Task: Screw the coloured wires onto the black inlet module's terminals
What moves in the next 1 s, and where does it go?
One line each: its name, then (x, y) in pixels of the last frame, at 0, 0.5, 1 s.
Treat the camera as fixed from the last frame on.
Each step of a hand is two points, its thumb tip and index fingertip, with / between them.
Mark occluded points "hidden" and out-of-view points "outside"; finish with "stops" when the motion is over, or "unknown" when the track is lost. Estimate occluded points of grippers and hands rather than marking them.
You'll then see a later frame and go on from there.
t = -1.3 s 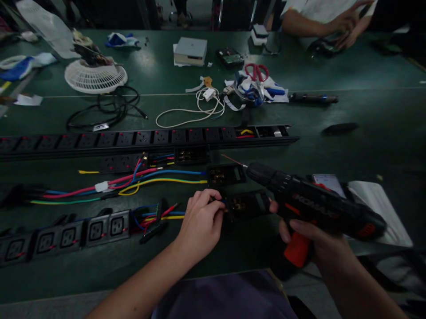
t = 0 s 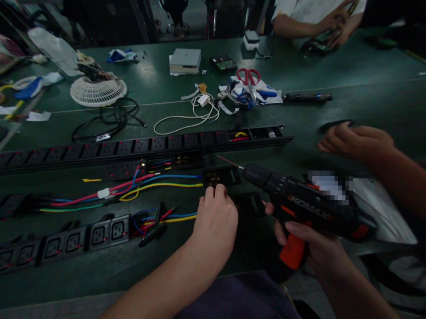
black and orange cordless drill: (306, 206) (327, 227) (342, 242)
left hand: (224, 205)/(228, 204) (206, 185)/(211, 188) (205, 187)/(209, 190)

